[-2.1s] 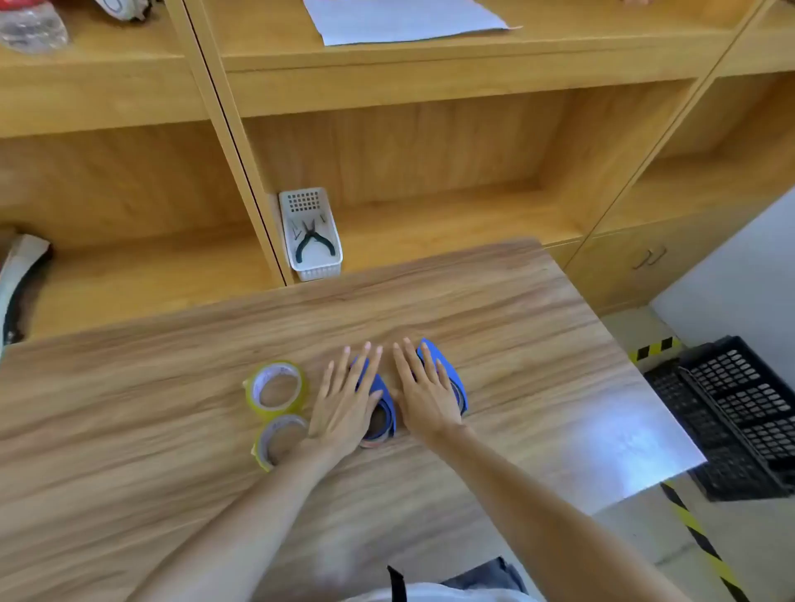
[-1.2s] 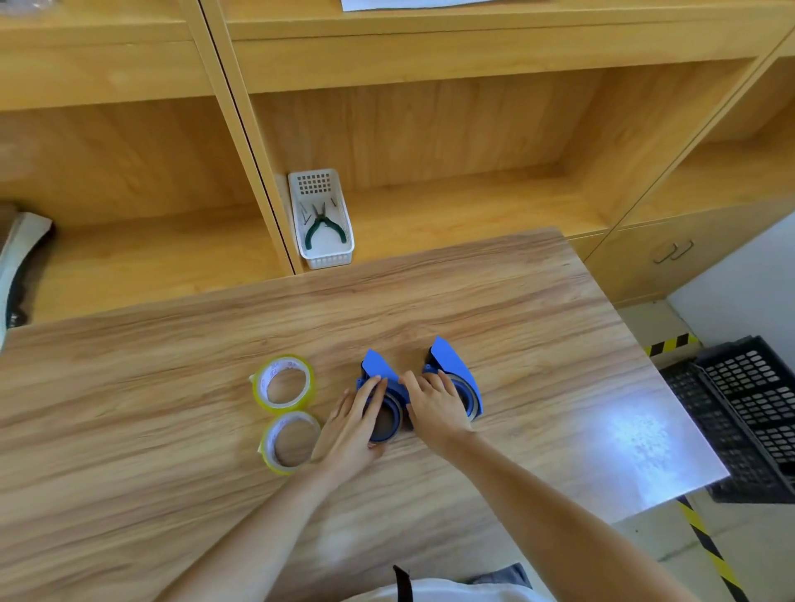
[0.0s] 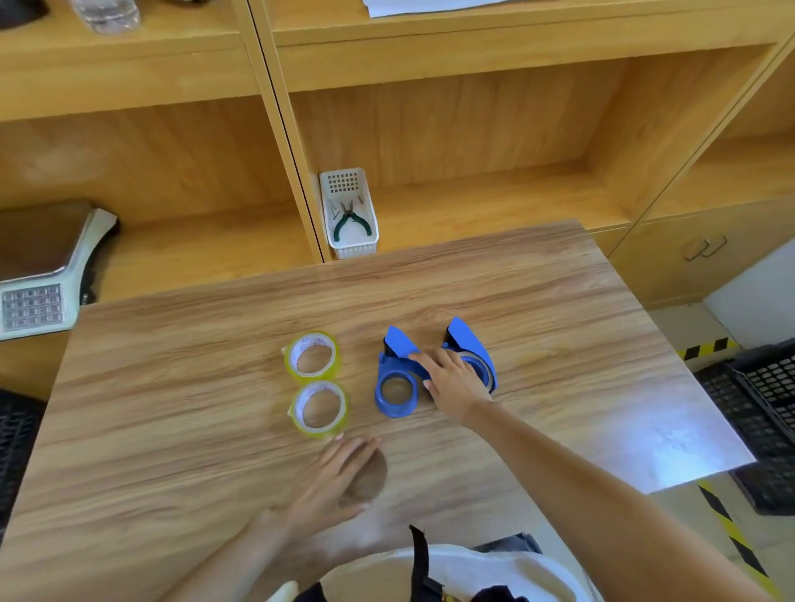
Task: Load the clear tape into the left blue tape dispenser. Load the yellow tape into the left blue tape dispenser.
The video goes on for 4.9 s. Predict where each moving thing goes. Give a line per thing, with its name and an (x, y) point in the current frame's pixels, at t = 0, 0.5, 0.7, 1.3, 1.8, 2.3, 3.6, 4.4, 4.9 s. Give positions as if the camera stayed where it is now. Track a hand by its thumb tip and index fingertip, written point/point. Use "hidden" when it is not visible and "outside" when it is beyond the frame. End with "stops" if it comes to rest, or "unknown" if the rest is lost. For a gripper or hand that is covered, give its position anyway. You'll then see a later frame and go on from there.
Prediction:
yellow tape roll: (319, 408) (319, 408) (319, 408) (319, 408) (319, 408) (319, 408) (319, 408) (379, 368) (397, 387)
clear tape roll: (476, 374) (476, 374) (476, 374) (473, 371) (469, 371) (480, 357) (357, 481) stops
left hand: (370, 510)/(379, 434) (421, 429)/(427, 381) (457, 396)/(460, 344) (472, 394)/(473, 332) (472, 399)/(475, 330) (485, 387)/(484, 319) (356, 434)/(344, 399) (389, 394)/(387, 386) (387, 421)/(400, 405)
right hand: (427, 380)/(413, 351) (484, 371)/(468, 324) (494, 371)/(484, 329) (492, 373)/(490, 330) (510, 365)/(508, 353) (511, 363)/(510, 346) (439, 364)/(461, 383) (438, 358)/(449, 368) (429, 360)/(432, 360)

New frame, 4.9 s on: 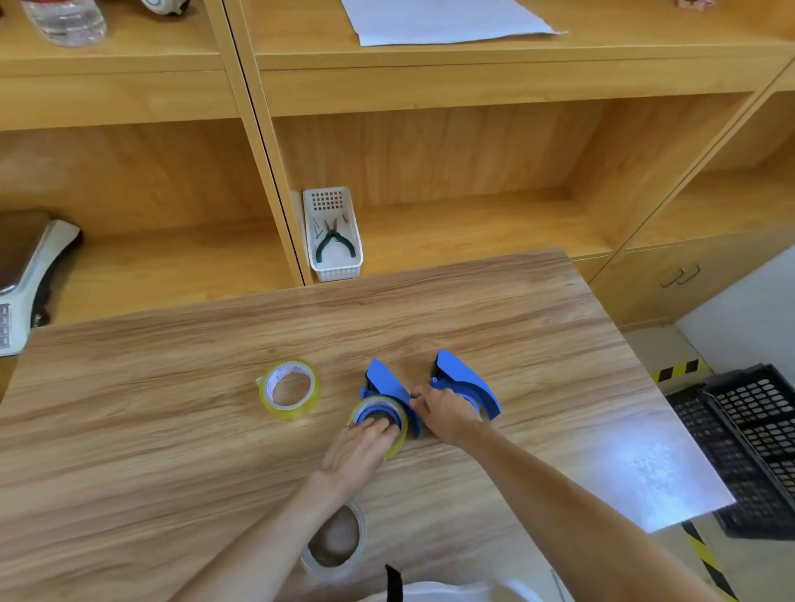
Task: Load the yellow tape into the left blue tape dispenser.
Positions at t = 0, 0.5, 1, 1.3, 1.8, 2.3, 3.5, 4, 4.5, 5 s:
yellow tape roll: (288, 389) (288, 389) (288, 389) (290, 387) (298, 375) (438, 370) (465, 413) (467, 414) (467, 418) (458, 427)
left hand: (368, 466)/(382, 448) (344, 488)/(366, 474) (354, 411)/(348, 392) (277, 417)/(299, 394) (291, 414)/(302, 390) (441, 429)/(445, 407) (451, 478)/(466, 439) (443, 473)/(460, 457) (442, 465)/(462, 448) (365, 418)/(366, 397)
right hand: (413, 398)/(416, 396) (422, 411)/(416, 398) (422, 389)/(411, 380) (419, 380)/(420, 386) (431, 379)/(428, 390) (495, 364)/(476, 360) (498, 394)/(485, 379) (497, 397)/(485, 380) (484, 400)/(491, 390) (416, 401)/(410, 374)

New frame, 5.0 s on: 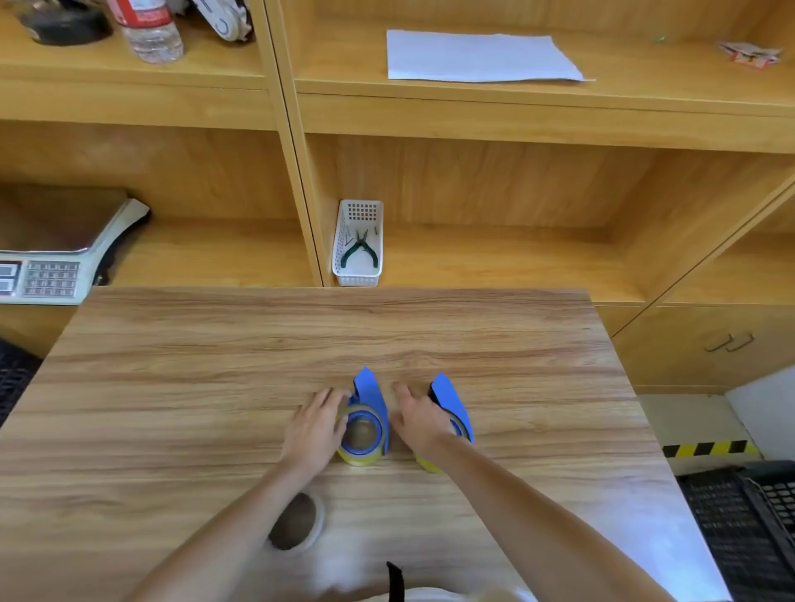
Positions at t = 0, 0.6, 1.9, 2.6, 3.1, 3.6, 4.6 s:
blue tape dispenser: (368, 405) (365, 400) (352, 385) (351, 395) (356, 396) (369, 401) (362, 400)
yellow tape roll: (360, 436) (355, 432) (337, 399) (340, 409) (345, 409) (364, 417) (351, 418)
left hand: (344, 418)/(350, 398) (318, 419)/(326, 413) (347, 372)/(351, 390) (354, 393)/(357, 400) (360, 381)/(365, 397) (377, 418)/(385, 402) (364, 388)/(354, 405)
right hand: (395, 412)/(397, 386) (375, 427)/(389, 401) (369, 367)/(375, 367) (373, 381)/(373, 387) (386, 381)/(382, 388) (411, 370)/(403, 374) (414, 370)/(405, 375)

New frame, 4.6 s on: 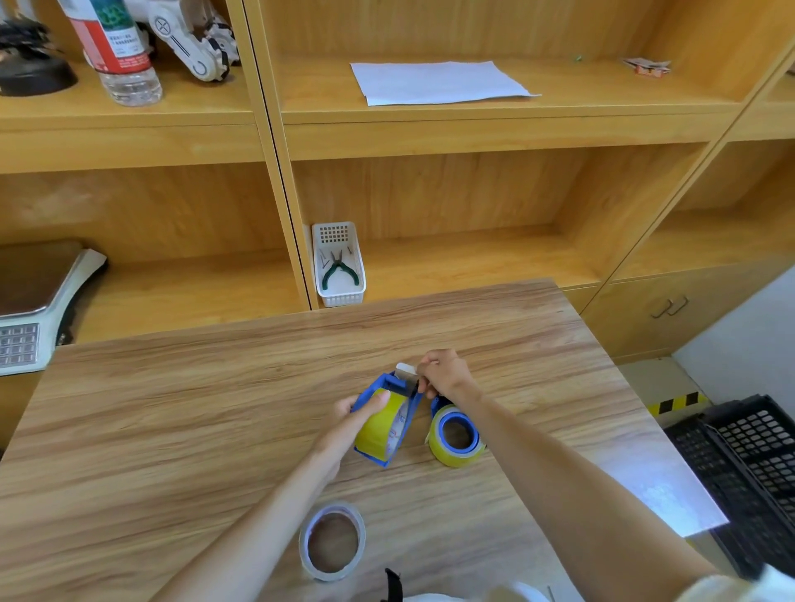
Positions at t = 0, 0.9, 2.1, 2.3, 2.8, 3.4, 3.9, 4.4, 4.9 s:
blue tape dispenser: (390, 405) (405, 404) (410, 401) (409, 407) (411, 399) (399, 395) (392, 386) (390, 387) (386, 379)
yellow tape roll: (383, 423) (385, 420) (398, 426) (397, 428) (393, 425) (380, 418) (370, 407) stops
left hand: (388, 393)/(382, 412) (386, 399)/(394, 417) (394, 442)/(410, 412) (399, 424)/(413, 412) (394, 407)/(403, 417) (380, 395)/(383, 420) (362, 370)/(360, 410) (352, 365)/(361, 384) (372, 383)/(358, 392)
right hand: (425, 371)/(419, 376) (429, 366)/(427, 379) (449, 350)/(448, 353) (447, 344)/(444, 350) (449, 346)/(445, 351) (441, 375)/(448, 376) (410, 375)/(410, 386) (416, 372)/(409, 368) (391, 393)/(391, 378)

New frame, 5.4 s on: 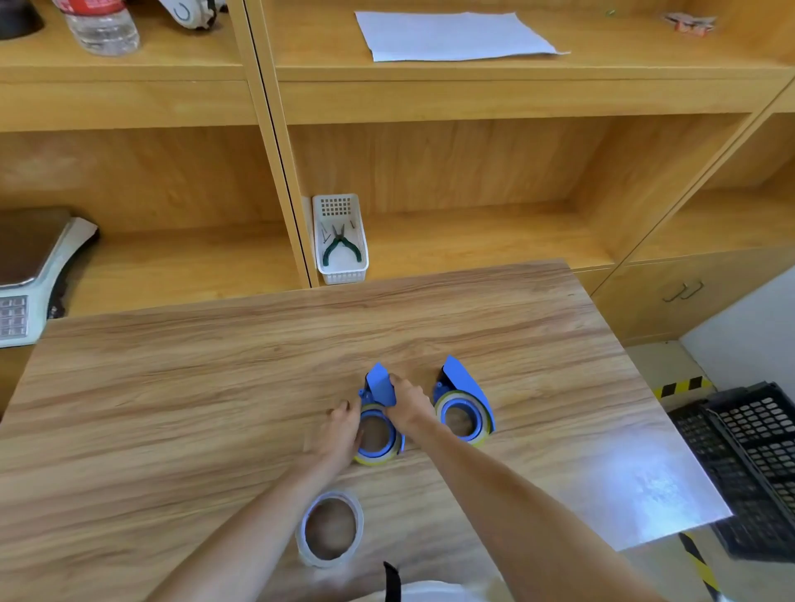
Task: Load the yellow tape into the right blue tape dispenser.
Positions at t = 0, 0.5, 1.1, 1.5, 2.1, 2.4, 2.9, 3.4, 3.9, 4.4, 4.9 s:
blue tape dispenser: (463, 395) (463, 395) (488, 389) (507, 380) (562, 333) (594, 344) (610, 365) (636, 374) (644, 366) (640, 369) (635, 367)
yellow tape roll: (462, 418) (462, 418) (471, 425) (478, 417) (502, 367) (519, 366) (531, 380) (544, 385) stops
left hand: (358, 425)/(358, 400) (361, 425)/(358, 407) (424, 393)/(428, 367) (451, 410)/(434, 376) (450, 362)/(464, 375) (522, 371)/(501, 358) (522, 368)/(496, 361) (533, 373)/(512, 364) (529, 352)/(516, 363) (541, 394)/(517, 369) (541, 393)/(512, 373)
right hand: (388, 408)/(390, 375) (387, 410)/(395, 375) (451, 395)/(444, 355) (482, 410)/(457, 357) (497, 374)/(503, 316) (501, 372)/(504, 358) (496, 347)/(498, 348) (500, 350)/(497, 354) (499, 352)/(501, 354) (518, 335)/(506, 338) (521, 331)/(515, 336)

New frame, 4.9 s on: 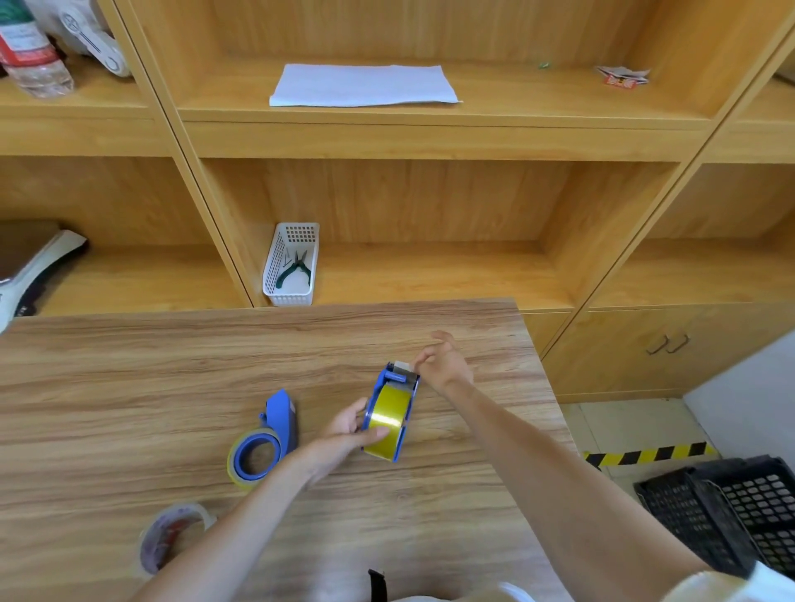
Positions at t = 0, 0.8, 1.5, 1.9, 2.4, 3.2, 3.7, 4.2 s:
blue tape dispenser: (393, 402) (385, 416) (393, 398) (399, 391) (392, 388) (364, 427) (354, 429) (355, 428)
yellow tape roll: (388, 420) (370, 436) (375, 426) (380, 419) (372, 412) (348, 458) stops
left hand: (393, 428)/(391, 407) (381, 401)/(377, 425) (370, 425)/(377, 413) (372, 423)/(377, 409) (344, 405)/(352, 387) (319, 454)/(332, 417) (318, 453)/(323, 424) (336, 445)/(327, 416)
right hand: (418, 366)/(411, 370) (427, 355)/(422, 359) (423, 360)/(422, 365) (426, 369)/(418, 371) (412, 369)/(405, 373) (380, 401)/(370, 401) (349, 412)/(360, 402) (352, 411)/(372, 396)

